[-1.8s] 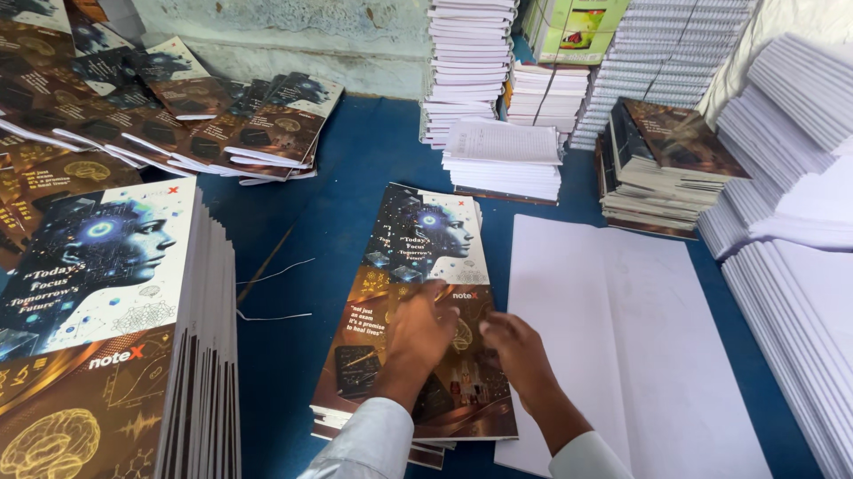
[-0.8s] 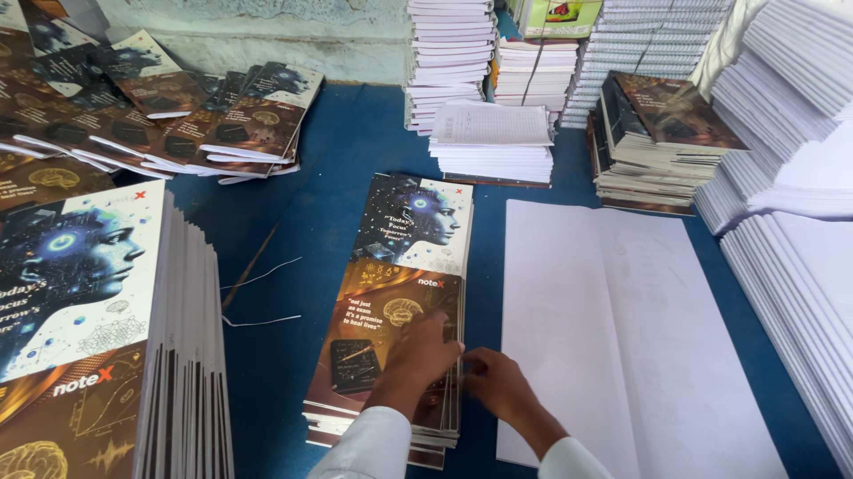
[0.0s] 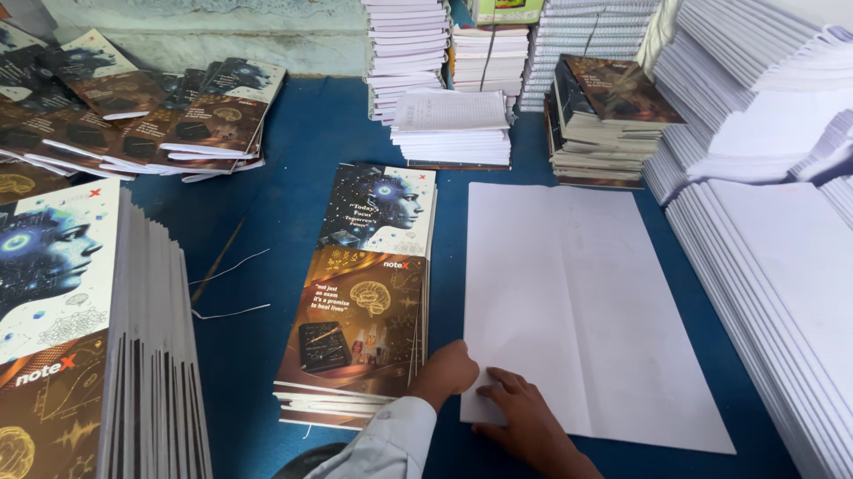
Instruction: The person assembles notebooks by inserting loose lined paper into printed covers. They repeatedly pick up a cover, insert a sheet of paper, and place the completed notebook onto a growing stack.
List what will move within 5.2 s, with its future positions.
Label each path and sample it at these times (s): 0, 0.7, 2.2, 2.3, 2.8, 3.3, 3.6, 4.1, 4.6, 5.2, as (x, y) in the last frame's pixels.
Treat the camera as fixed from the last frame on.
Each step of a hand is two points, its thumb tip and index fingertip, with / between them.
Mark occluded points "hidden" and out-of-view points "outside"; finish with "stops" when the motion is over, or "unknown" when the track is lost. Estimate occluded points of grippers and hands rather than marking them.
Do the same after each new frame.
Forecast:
large white index sheet: (573, 303) (584, 305) (594, 301) (594, 302) (595, 303) (595, 302) (589, 300) (592, 310) stops
folded bundle of lined paper: (800, 286) (800, 286) (800, 286) (800, 286) (800, 286) (800, 286) (800, 286) (800, 286) outside outside
left hand: (465, 363)/(463, 350) (485, 354)/(478, 356) (488, 362)/(468, 340) (485, 362)/(467, 341) (484, 359)/(463, 344) (508, 343)/(498, 347) (486, 354)/(470, 330) (489, 358)/(473, 358) (488, 360)/(476, 366) (481, 353)/(474, 342)
right hand: (478, 429)/(481, 392) (497, 400)/(503, 403) (503, 396)/(507, 391) (504, 393)/(506, 391) (528, 373)/(524, 377) (528, 365)/(527, 371) (626, 334)/(628, 334) (807, 335)/(846, 327) (828, 349)/outside (804, 355)/(824, 364)

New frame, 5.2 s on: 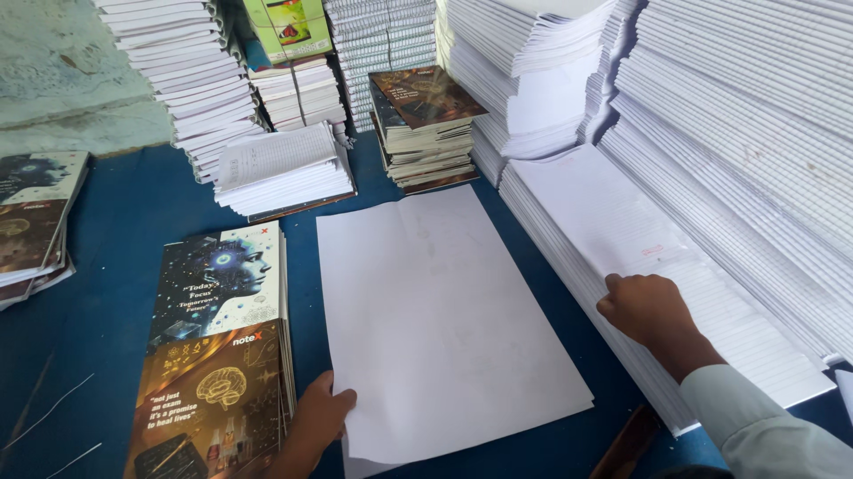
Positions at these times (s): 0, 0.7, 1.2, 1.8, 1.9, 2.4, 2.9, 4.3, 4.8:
large white index sheet: (433, 319) (432, 323) (432, 333) (427, 334) (427, 334) (430, 333) (433, 328) (366, 335) (368, 333)
folded bundle of lined paper: (640, 259) (637, 265) (633, 280) (620, 287) (619, 288) (621, 285) (624, 282) (458, 313) (450, 319)
left hand: (353, 397)/(350, 386) (352, 389)/(345, 384) (329, 391)/(323, 401) (318, 395)/(308, 405) (318, 395)/(309, 404) (322, 392)/(313, 401) (322, 381)/(315, 390) (321, 368)/(328, 360) (334, 366)/(348, 361)
right hand: (607, 299)/(624, 300) (679, 286)/(717, 278) (659, 289)/(713, 284) (637, 287)/(690, 287) (631, 287)/(681, 286) (630, 289)/(674, 289) (633, 249)/(636, 234) (483, 296)/(497, 280) (473, 302)/(484, 289)

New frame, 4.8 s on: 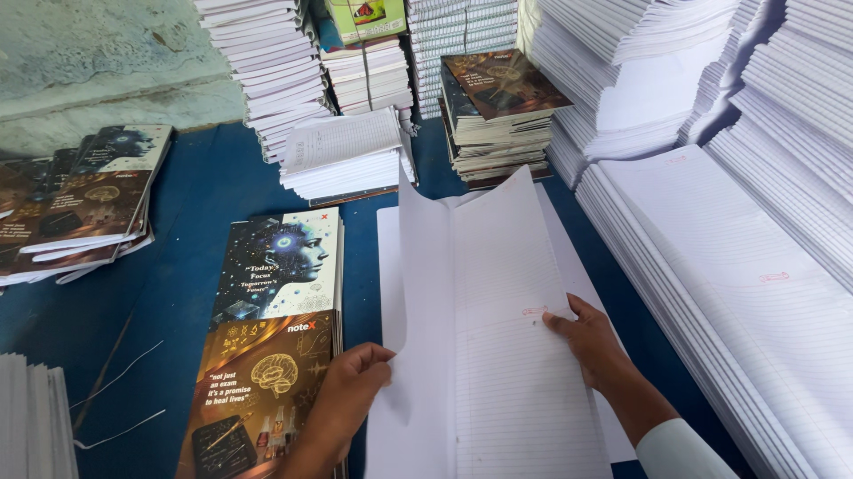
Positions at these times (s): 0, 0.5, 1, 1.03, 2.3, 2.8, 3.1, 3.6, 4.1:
large white index sheet: (426, 339) (439, 337) (484, 323) (487, 322) (492, 294) (503, 303) (500, 307) (508, 307) (508, 307)
folded bundle of lined paper: (513, 330) (509, 329) (548, 329) (549, 329) hidden hidden hidden hidden hidden
left hand: (389, 371)/(402, 367) (431, 369)/(437, 371) (423, 364)/(422, 353) (426, 364)/(427, 354) (423, 319)/(437, 322) (415, 333)/(431, 314) (404, 328)/(420, 307) stops
right hand: (545, 316)/(556, 302) (541, 316)/(547, 302) (543, 323)/(550, 313) (543, 323)/(550, 314) (537, 318)/(533, 296) (552, 306)/(549, 291) (555, 318)/(552, 289) (573, 312)/(563, 281) (572, 314)/(566, 285)

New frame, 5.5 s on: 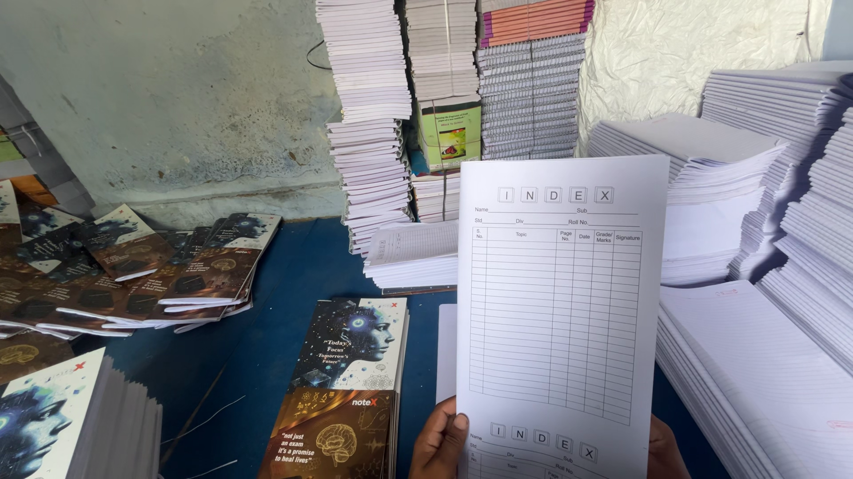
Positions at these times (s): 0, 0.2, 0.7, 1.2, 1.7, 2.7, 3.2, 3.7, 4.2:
printed noteX notebook cover: (339, 403) (339, 403) (339, 403) (339, 403) (339, 403) (339, 403) (339, 406) (373, 405) (376, 394)
large white index sheet: (552, 410) (552, 411) (551, 408) (532, 423) (532, 425) (546, 412) (551, 414) (567, 405) (586, 399)
left hand: (462, 412)/(474, 399) (461, 413)/(474, 401) (465, 413)/(479, 406) (493, 443)/(497, 418) (490, 440)/(474, 419) (440, 408)/(436, 400) (394, 468)/(339, 428) (403, 454)/(388, 451) (388, 407)/(388, 417)
right hand: (616, 430)/(612, 397) (615, 428)/(611, 398) (616, 431)/(612, 401) (595, 438)/(583, 407) (649, 383)/(588, 385) (585, 415)/(586, 410) (588, 416)/(590, 414) (600, 409)/(601, 403) (620, 402)/(625, 398)

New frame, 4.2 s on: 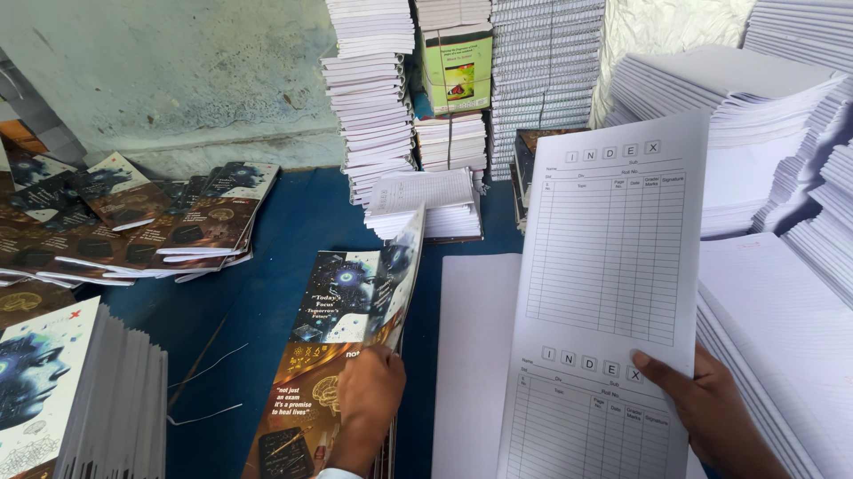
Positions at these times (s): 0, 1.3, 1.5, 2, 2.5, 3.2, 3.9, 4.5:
printed noteX notebook cover: (380, 343) (502, 370) (501, 370) (499, 367) (531, 371) (529, 371) (552, 356) (559, 359)
large white index sheet: (600, 350) (725, 341) (740, 327) (632, 348) (597, 381) (614, 355) (675, 240) (704, 143)
left hand: (392, 356)/(393, 365) (501, 391)/(495, 400) (495, 394)/(488, 393) (498, 395)/(492, 382) (553, 430)/(542, 417) (460, 378)/(459, 384) (455, 336)/(478, 347) (454, 338)/(472, 346)
right hand: (637, 353)/(641, 349) (759, 346)/(758, 341) (776, 333)/(784, 330) (671, 357)/(674, 350) (608, 384)/(610, 382) (600, 383)/(598, 380) (615, 378)/(606, 352) (624, 386)/(608, 369)

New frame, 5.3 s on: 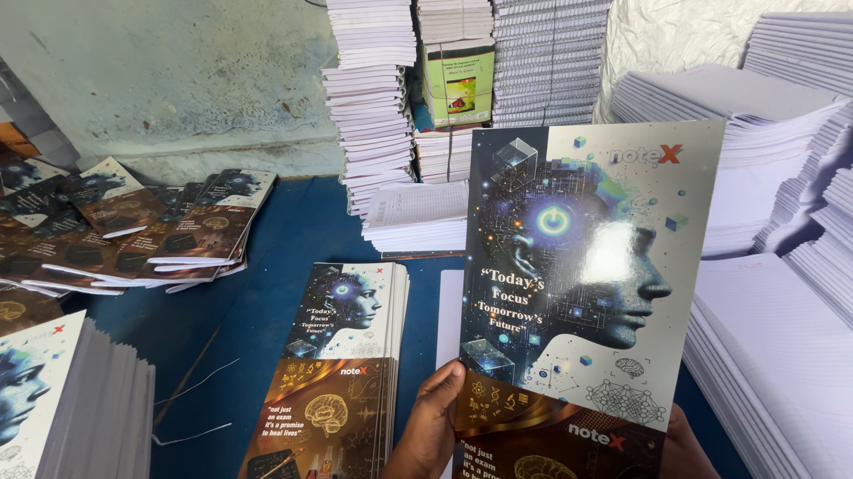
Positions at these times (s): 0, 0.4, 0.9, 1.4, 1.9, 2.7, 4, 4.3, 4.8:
printed noteX notebook cover: (566, 389) (570, 390) (570, 394) (567, 393) (555, 387) (604, 355) outside outside outside
left hand: (458, 360)/(473, 383) (465, 365)/(489, 380) (479, 369)/(497, 374) (497, 383)/(502, 387) (494, 384)/(504, 385) (518, 421)/(516, 381) outside outside outside
right hand: (630, 396)/(604, 383) (626, 369)/(591, 360) (635, 363)/(589, 357) (653, 358)/(593, 356) (666, 363)/(624, 347) (688, 335)/(681, 303) (39, 384)/(55, 353) outside/(5, 456) outside/(74, 455)

